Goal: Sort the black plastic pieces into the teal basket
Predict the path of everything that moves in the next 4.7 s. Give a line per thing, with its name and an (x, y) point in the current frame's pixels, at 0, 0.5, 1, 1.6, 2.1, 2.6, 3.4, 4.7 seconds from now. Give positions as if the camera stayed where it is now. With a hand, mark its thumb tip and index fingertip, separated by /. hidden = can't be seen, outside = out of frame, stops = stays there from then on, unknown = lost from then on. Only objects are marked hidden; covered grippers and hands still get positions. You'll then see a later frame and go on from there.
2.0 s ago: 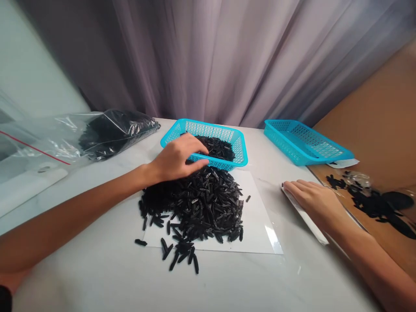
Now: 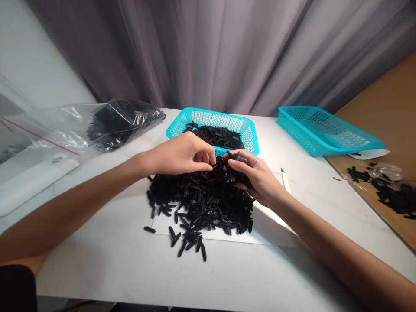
handful of black plastic pieces: (237, 173) (238, 183) (243, 182) stops
black plastic piece: hidden hidden (226, 163) (228, 167) (228, 165) (232, 173) (233, 178) (227, 162)
left hand: (213, 168)/(214, 166) (223, 170)/(227, 169) (228, 169)/(223, 164) (229, 171)/(219, 171) (228, 169)/(217, 171) (226, 176)/(219, 185) (233, 183)/(222, 186) (223, 163)/(224, 161)
right hand: (227, 161)/(227, 159) (222, 169)/(224, 173) (226, 167)/(231, 174) (229, 164)/(231, 171) (231, 162)/(230, 166) (230, 161)/(229, 165) (230, 163)/(229, 166) (230, 163)/(231, 167)

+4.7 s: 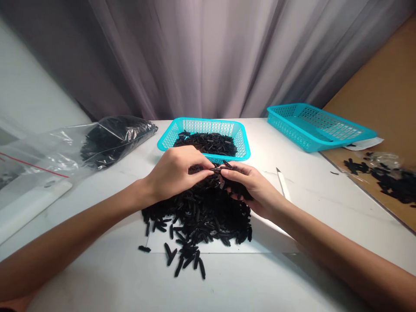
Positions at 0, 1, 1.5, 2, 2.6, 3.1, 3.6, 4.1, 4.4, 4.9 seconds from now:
black plastic piece: hidden hidden hidden (220, 173) (217, 168) (217, 170) (218, 169) (223, 165) (219, 164) (222, 169)
left hand: (212, 171)/(213, 169) (214, 171)/(212, 169) (199, 143)/(196, 140) (219, 178)/(220, 176) (212, 169)/(214, 166) (212, 169)/(215, 168) (213, 169)/(214, 167) (219, 163)/(220, 162) (215, 165)/(216, 164) (218, 168)/(219, 168)

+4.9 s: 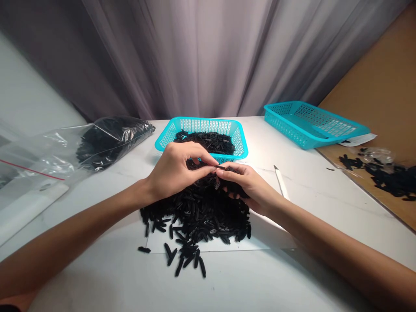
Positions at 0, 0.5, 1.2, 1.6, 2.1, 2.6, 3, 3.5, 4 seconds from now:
black plastic piece: hidden hidden hidden (219, 175) (219, 166) (216, 164) (216, 166) (218, 165) hidden
left hand: (216, 167)/(217, 166) (218, 169)/(219, 167) (212, 149)/(207, 132) (220, 179)/(221, 173) (218, 170)/(217, 169) (213, 167)/(212, 166) (213, 168)/(213, 168) (217, 167)/(214, 164) (205, 150)/(203, 147)
right hand: (215, 171)/(217, 175) (215, 172)/(216, 174) (214, 171)/(214, 174) (220, 164)/(220, 170) stops

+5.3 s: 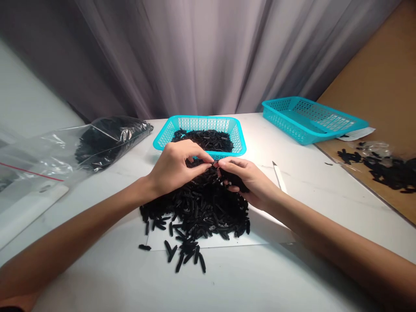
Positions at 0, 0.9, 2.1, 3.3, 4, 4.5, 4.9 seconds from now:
handful of black plastic pieces: (233, 179) (235, 180) (235, 180) (237, 180) (230, 182) (229, 196) hidden
black plastic piece: (215, 164) (217, 163) (219, 164) (216, 161) (213, 160) (210, 155) (208, 155)
left hand: (210, 163)/(213, 162) (214, 166)/(213, 164) (214, 165)/(217, 165) (213, 161)/(212, 160) (212, 160)/(209, 160) (210, 156)/(205, 157) (208, 157)/(204, 155)
right hand: (218, 161)/(219, 170) (219, 161)/(221, 170) (218, 161)/(219, 172) (219, 164)/(221, 171) (215, 168)/(215, 168) (215, 172)/(207, 180) (286, 170)/(263, 166)

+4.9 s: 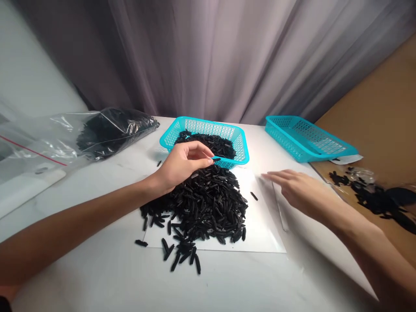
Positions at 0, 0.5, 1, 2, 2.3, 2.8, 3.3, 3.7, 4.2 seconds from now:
white craft knife: (280, 206) (283, 213) (290, 234) (306, 230) (299, 232) (258, 248) (254, 251) (285, 241) (288, 249)
black plastic piece: (216, 159) (221, 164) (225, 167) (229, 169) (229, 169) (233, 181) (231, 183) (231, 181) (235, 183)
left hand: (216, 161)/(213, 159) (220, 165)/(215, 163) (223, 167)/(217, 162) (230, 172)/(221, 168) (228, 172)/(222, 169) (233, 183)/(228, 182) (234, 185)/(227, 184) (233, 185)/(224, 181) (235, 184)/(226, 179)

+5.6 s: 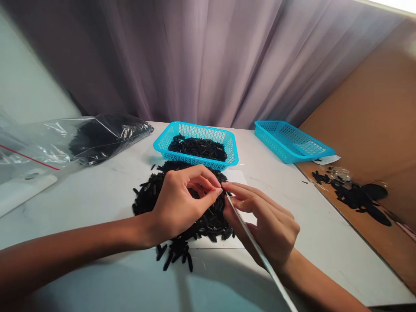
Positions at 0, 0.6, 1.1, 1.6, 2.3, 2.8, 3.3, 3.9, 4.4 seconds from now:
white craft knife: (254, 243) (282, 207) (270, 184) (288, 203) (286, 201) stops
black plastic piece: (222, 187) (221, 183) (223, 183) (224, 185) (220, 173) hidden hidden hidden hidden
black plastic piece: hidden hidden hidden hidden hidden hidden (211, 183) (219, 186) (221, 186)
left hand: (221, 189)/(218, 189) (218, 185)/(217, 183) (220, 186)/(217, 182) (220, 187)/(218, 185) (215, 172)/(210, 168) (196, 166)/(197, 159) (206, 186)/(210, 182) (218, 190)/(215, 187) (220, 189)/(215, 186)
right hand: (229, 201)/(233, 215) (241, 175)/(240, 173) (263, 180)/(254, 180) (274, 177)/(267, 181) (237, 201)/(230, 173) (208, 196)/(207, 178) (215, 186)/(209, 182) (219, 187)/(217, 186) (224, 189)/(221, 189)

